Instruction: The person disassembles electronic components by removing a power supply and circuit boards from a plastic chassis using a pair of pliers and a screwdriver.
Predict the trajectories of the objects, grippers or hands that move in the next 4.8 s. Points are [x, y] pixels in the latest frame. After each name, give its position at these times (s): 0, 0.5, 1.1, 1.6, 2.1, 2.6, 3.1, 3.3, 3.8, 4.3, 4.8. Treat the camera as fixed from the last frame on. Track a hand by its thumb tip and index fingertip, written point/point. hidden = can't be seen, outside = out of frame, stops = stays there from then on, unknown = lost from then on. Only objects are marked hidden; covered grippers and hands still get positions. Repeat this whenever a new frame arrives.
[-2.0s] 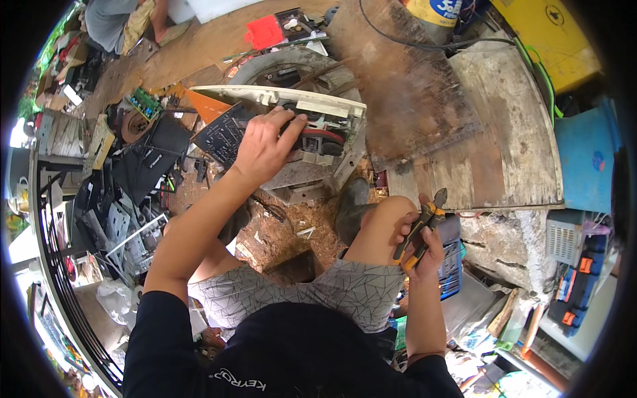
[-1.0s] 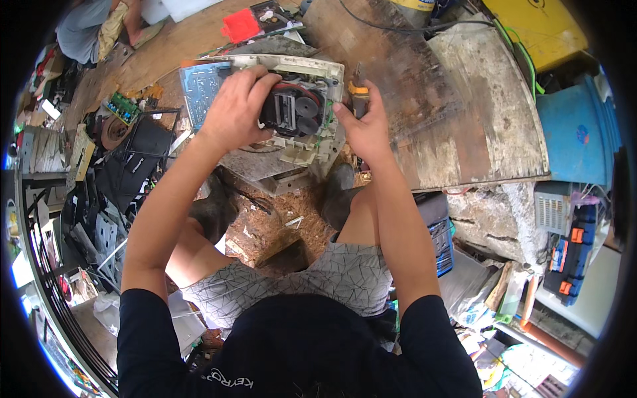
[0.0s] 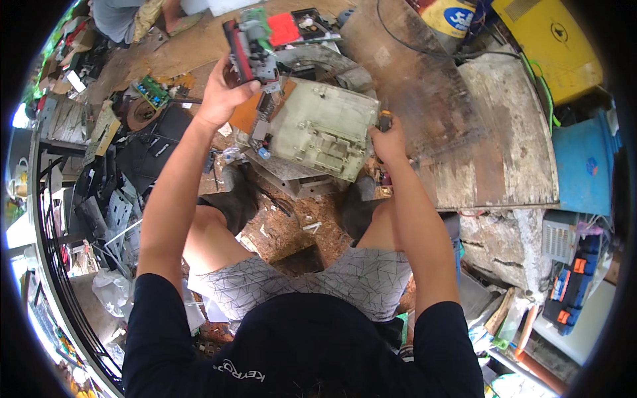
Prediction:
yellow and black cutting pliers: [384, 120] [379, 125] [372, 127] [357, 123] [358, 123] [360, 124] [377, 103] [388, 120] [325, 154] [289, 144] [287, 137]
beige plastic chassis: [323, 129] [326, 131] [325, 129] [328, 127] [241, 159] stops
metal mechanism with attached circuit boards: [253, 52] [191, 59] [204, 84] [208, 96] [227, 110] [218, 104] [218, 100] [222, 100] [229, 105] [234, 106] [238, 106]
left hand: [257, 84]/[250, 53] [168, 86]/[191, 59] [173, 113]/[193, 88] [185, 124]/[216, 89] [180, 119]/[241, 90] [174, 114]/[225, 83] [180, 108]/[223, 78] [182, 106]/[227, 78] [188, 107]/[234, 83] [192, 107]/[238, 83] [196, 106]/[237, 82]
right hand: [371, 127]/[386, 114] [368, 130]/[377, 124] [362, 133]/[377, 116] [353, 129]/[363, 113] [262, 134]/[266, 111] [356, 139]/[372, 121] [369, 124]/[377, 114] [370, 138]/[367, 113] [322, 199]/[309, 160] [307, 174]/[317, 167] [308, 162]/[317, 150]

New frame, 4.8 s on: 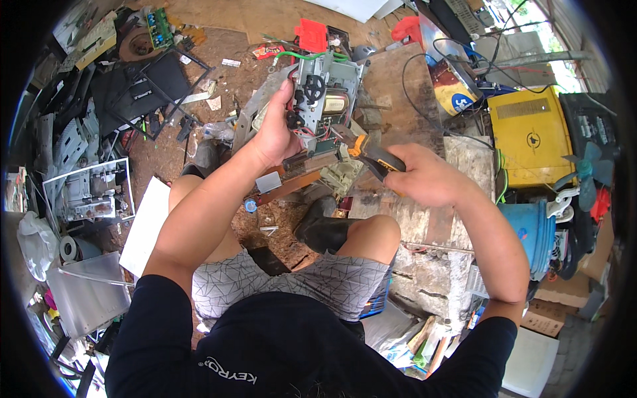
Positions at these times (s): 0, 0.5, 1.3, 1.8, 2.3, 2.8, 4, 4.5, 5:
yellow and black cutting pliers: [368, 154] [369, 154] [381, 166] [383, 150] [411, 140] [368, 129] [356, 120] [361, 120] [369, 140]
metal mechanism with attached circuit boards: [325, 103] [328, 104] [312, 95] [312, 93] [310, 92] [310, 90] [308, 86] [312, 87] [303, 89]
left hand: [286, 77]/[329, 81] [292, 80]/[329, 80] [267, 70]/[323, 78] [271, 71]/[323, 77] [266, 70]/[322, 76] [268, 72]/[319, 72] [270, 74]/[307, 63] [274, 78]/[310, 66] [258, 68]/[314, 66]
right hand: [390, 182]/[384, 173] [391, 181]/[386, 171] [382, 195]/[382, 190] [387, 173]/[386, 170] [426, 171]/[385, 129] [396, 149]/[388, 110] [390, 134]/[378, 102] [384, 129]/[390, 115] [360, 158]/[371, 160]

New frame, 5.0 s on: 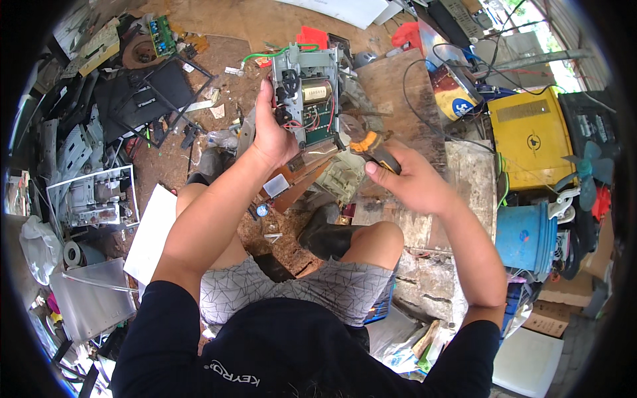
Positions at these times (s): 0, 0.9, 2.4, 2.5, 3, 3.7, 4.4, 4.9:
yellow and black cutting pliers: [372, 148] [346, 175] [350, 160] [351, 159] [349, 165] [352, 173] [341, 165] [339, 167]
right hand: [364, 167]/[374, 168] [339, 194]/[332, 197] [350, 179]/[359, 181] [350, 179]/[360, 183] [345, 179]/[358, 180] [346, 186]/[355, 197] [336, 180]/[342, 188] [335, 186]/[337, 192]

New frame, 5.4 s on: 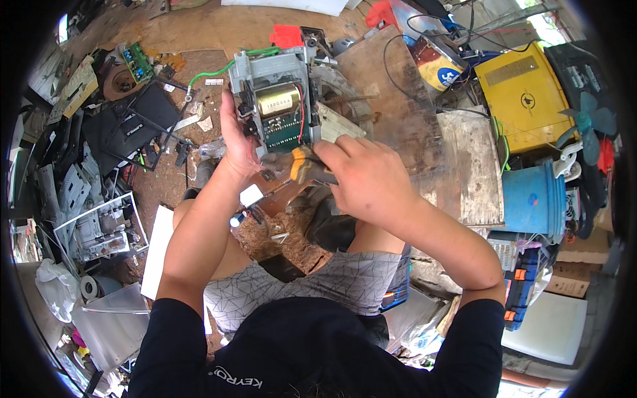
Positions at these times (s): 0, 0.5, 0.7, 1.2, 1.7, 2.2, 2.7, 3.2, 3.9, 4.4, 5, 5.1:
yellow and black cutting pliers: [309, 167] [359, 183] [357, 193] [366, 189] [354, 181] [355, 166] [344, 141] [340, 138] [339, 136] [346, 143] [333, 148] [331, 145]
metal mechanism with attached circuit boards: [275, 99] [261, 92] [260, 92] [256, 90] [256, 92] [259, 96] [263, 95] [266, 98] [264, 96] [254, 89] stops
left hand: [216, 91]/[284, 87] [209, 86]/[280, 74] [208, 87]/[279, 74] [206, 86]/[281, 72] [207, 86]/[285, 71] [207, 89]/[285, 77] [207, 91]/[276, 75] [210, 97]/[268, 74] [211, 97]/[263, 71] [202, 93]/[260, 70] [200, 96]/[258, 70] [201, 97]/[254, 70]
right hand: [326, 172]/[326, 152] [363, 209]/[350, 201] [367, 213]/[339, 205] [372, 214]/[338, 193] [363, 202]/[329, 187] [366, 197]/[346, 183] [371, 167]/[360, 124] [371, 158]/[357, 122] [359, 151]/[362, 119] [341, 156]/[342, 169] [341, 159]/[347, 134] [342, 155]/[348, 128]

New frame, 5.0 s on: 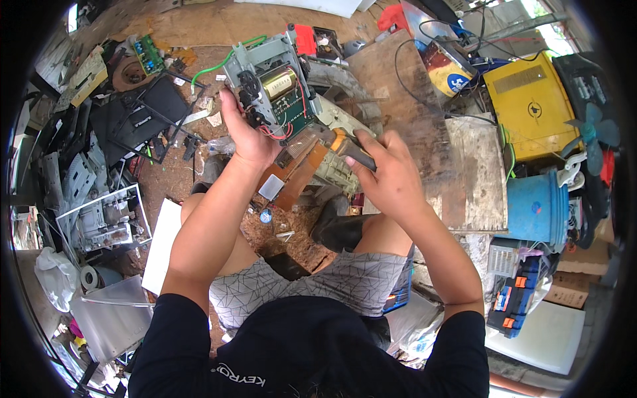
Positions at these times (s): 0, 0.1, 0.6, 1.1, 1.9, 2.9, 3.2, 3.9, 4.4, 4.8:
yellow and black cutting pliers: [347, 147] [346, 144] [344, 150] [343, 143] [342, 141] [340, 161] [354, 155] [331, 156] [345, 152] [335, 156]
left hand: [217, 88]/[276, 66] [218, 89]/[272, 66] [218, 92]/[268, 67] [223, 94]/[264, 69] [225, 106]/[259, 71] [226, 93]/[273, 72] [224, 86]/[276, 68] [222, 87]/[273, 66] [227, 85]/[275, 67] [228, 87]/[284, 70]
right hand: [355, 158]/[362, 133] [356, 154]/[363, 128] [344, 166]/[353, 137] [350, 161]/[360, 129] [353, 159]/[360, 129] [330, 171]/[322, 176] [343, 172]/[346, 158] [332, 187]/[332, 170] [336, 179]/[340, 164] [334, 180]/[341, 171]

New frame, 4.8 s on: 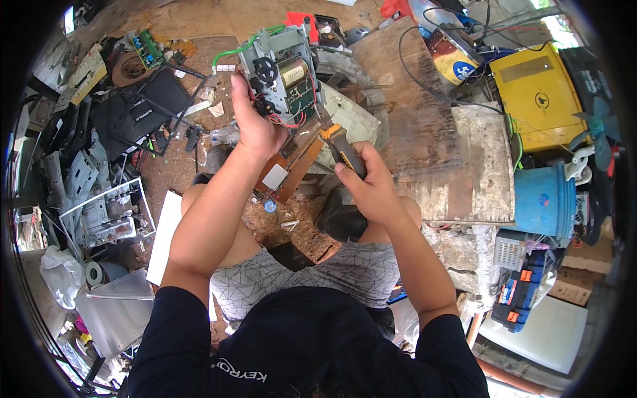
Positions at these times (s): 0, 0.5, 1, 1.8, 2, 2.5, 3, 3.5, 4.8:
yellow and black cutting pliers: [338, 143] [340, 141] [345, 140] [379, 128] [382, 120] [341, 84] [385, 113] [384, 161] [361, 117]
metal mechanism with attached circuit boards: [284, 77] [284, 78] [287, 82] [281, 79] [286, 81] [296, 85] [296, 86] [294, 84] [300, 88]
left hand: [225, 74]/[284, 56] [227, 77]/[278, 53] [234, 81]/[279, 56] [228, 72]/[300, 65] [234, 71]/[304, 66] [244, 73]/[304, 66] [245, 73]/[315, 74] [243, 72]/[307, 71] [247, 82]/[287, 64]
right hand: [338, 168]/[346, 159] [342, 165]/[353, 155] [356, 158]/[366, 148] [366, 155]/[368, 129] [354, 129]/[370, 113] [333, 100]/[351, 79] [378, 138]/[367, 110] [376, 169]/[371, 169] [388, 149]/[387, 107]

